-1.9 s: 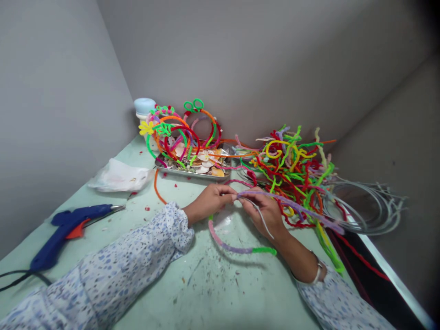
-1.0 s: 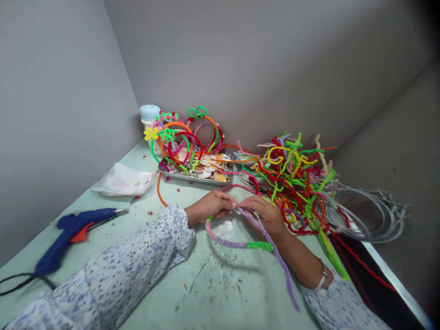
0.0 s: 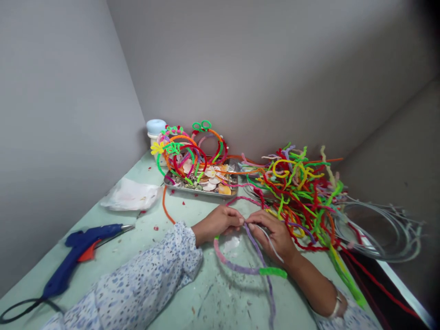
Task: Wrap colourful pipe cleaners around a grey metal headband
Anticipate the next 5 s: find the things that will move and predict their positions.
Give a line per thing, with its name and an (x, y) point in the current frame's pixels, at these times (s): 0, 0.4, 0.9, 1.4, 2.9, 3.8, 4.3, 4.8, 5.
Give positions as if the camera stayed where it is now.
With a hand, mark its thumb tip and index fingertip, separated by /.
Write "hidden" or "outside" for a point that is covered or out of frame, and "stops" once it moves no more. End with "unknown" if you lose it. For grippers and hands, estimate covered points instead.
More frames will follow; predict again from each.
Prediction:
light purple pipe cleaner: (265, 269) (265, 272) (268, 266) (263, 258) (265, 247) (291, 209) (275, 200) stops
left hand: (245, 222)/(244, 226) (247, 221)/(245, 225) (246, 219)/(243, 225) (245, 218)/(241, 221) (241, 210)/(236, 214) (247, 217)/(242, 220) unknown

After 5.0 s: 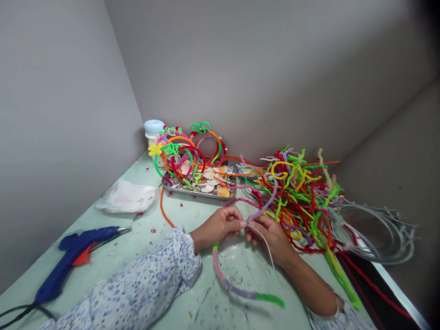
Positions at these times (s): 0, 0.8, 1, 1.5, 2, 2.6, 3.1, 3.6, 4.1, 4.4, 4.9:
partly wrapped grey metal headband: (215, 251) (216, 250) (215, 250) (214, 249) (213, 248) (198, 246) (197, 241) (200, 249) stops
light purple pipe cleaner: (272, 199) (272, 205) (273, 205) (278, 210) (276, 216) (280, 219) (268, 233) (264, 238) (240, 256) (220, 271) (234, 267)
left hand: (249, 224)/(242, 225) (243, 222)/(240, 221) (241, 219)/(240, 221) (240, 219)/(239, 222) (240, 219)/(238, 222) (233, 227)/(230, 228) (230, 223)/(228, 223) (229, 221)/(229, 226) (227, 219)/(226, 226) (228, 220)/(224, 226) (229, 223)/(226, 228)
right hand: (249, 222)/(247, 225) (247, 219)/(247, 225) (248, 222)/(246, 222) (247, 222)/(245, 222) (250, 226)/(242, 223) (236, 229)/(233, 230) (232, 223)/(233, 223) (234, 225)/(234, 224) (236, 226)/(231, 224) (236, 230)/(228, 227) (233, 224)/(232, 226)

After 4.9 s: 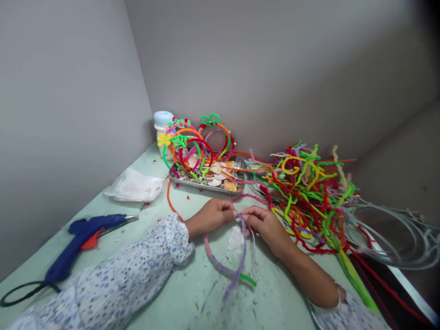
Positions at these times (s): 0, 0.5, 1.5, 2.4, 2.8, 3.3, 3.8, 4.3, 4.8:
partly wrapped grey metal headband: (206, 238) (206, 239) (207, 240) (214, 238) (215, 241) (213, 239) (212, 239) (212, 239) (214, 237)
light purple pipe cleaner: (243, 258) (222, 255) (222, 251) (236, 243) (237, 245) (242, 246) (249, 250) (255, 250) (259, 238)
left hand: (238, 214)/(235, 220) (236, 216)/(233, 221) (237, 216)/(234, 222) (240, 206)/(234, 212) (241, 208)/(235, 215) (241, 212)/(237, 216) (239, 214)/(237, 218) (240, 216)/(238, 220) (238, 207)/(236, 210)
right hand: (243, 216)/(242, 218) (241, 218)/(240, 219) (243, 221)/(240, 220) (246, 211)/(243, 209) (242, 215)/(240, 212) (245, 216)/(240, 214) (250, 219)/(241, 215) (251, 220)/(242, 216) (250, 214)/(250, 215)

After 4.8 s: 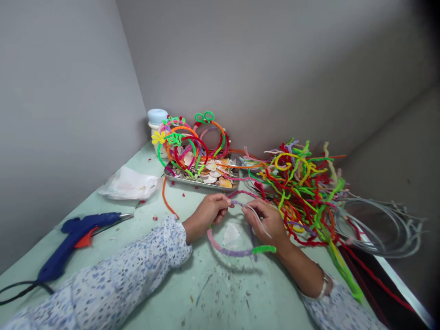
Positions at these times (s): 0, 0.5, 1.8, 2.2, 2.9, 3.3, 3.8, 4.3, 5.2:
light purple pipe cleaner: (253, 234) (249, 204) (246, 181) (246, 181) (242, 234) (231, 235) (238, 253) (240, 250) (253, 253)
left hand: (233, 204)/(230, 207) (235, 203)/(230, 210) (237, 213)/(234, 218) (237, 213)/(234, 217) (236, 218)/(234, 220) (236, 218)/(233, 220) (236, 210)/(232, 216) stops
right hand: (244, 210)/(244, 212) (240, 211)/(238, 206) (244, 218)/(238, 215) (244, 217)/(241, 214) (246, 221)/(240, 219) (246, 221)/(241, 221) (242, 216)/(240, 208) (238, 215)/(238, 216) (242, 219)/(238, 218)

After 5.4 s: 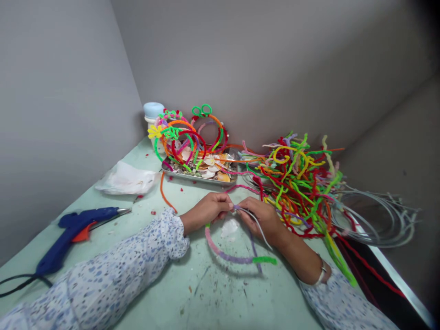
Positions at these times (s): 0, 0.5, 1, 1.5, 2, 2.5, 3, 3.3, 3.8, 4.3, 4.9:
light purple pipe cleaner: (253, 245) (236, 212) (236, 213) (240, 197) (246, 193) (248, 193) (254, 181) (255, 181) (257, 181) (263, 194) (263, 216)
right hand: (240, 213)/(236, 211) (244, 213)/(235, 211) (246, 213)/(235, 211) (246, 202)/(244, 198) (237, 200)/(236, 201) (237, 201)/(237, 203) (238, 204)/(238, 206) (239, 206)/(240, 209) (240, 206)/(239, 205) (241, 208)/(237, 207) (242, 211)/(238, 213)

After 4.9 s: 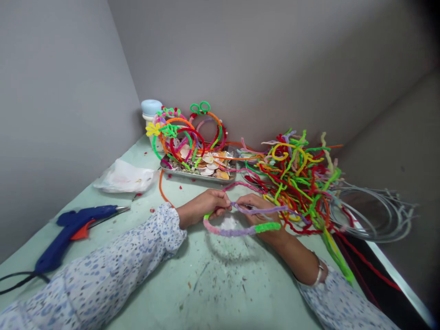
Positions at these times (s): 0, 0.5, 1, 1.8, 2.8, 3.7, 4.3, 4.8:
light purple pipe cleaner: (261, 211) (265, 207) (257, 231) (254, 231) (236, 204) (234, 204) (234, 209) (240, 186)
left hand: (231, 205)/(229, 208) (232, 199)/(229, 205) (232, 200)/(229, 207) (232, 201)/(228, 208) (233, 200)/(227, 206) (233, 201)/(230, 205) (234, 206)/(230, 209) (229, 192)/(225, 196)
right hand: (240, 207)/(236, 208) (241, 198)/(237, 196) (235, 198)/(235, 203) (237, 203)/(234, 203) (239, 205)/(234, 201) (239, 206)/(231, 202) (244, 208)/(232, 206) (242, 198)/(239, 196)

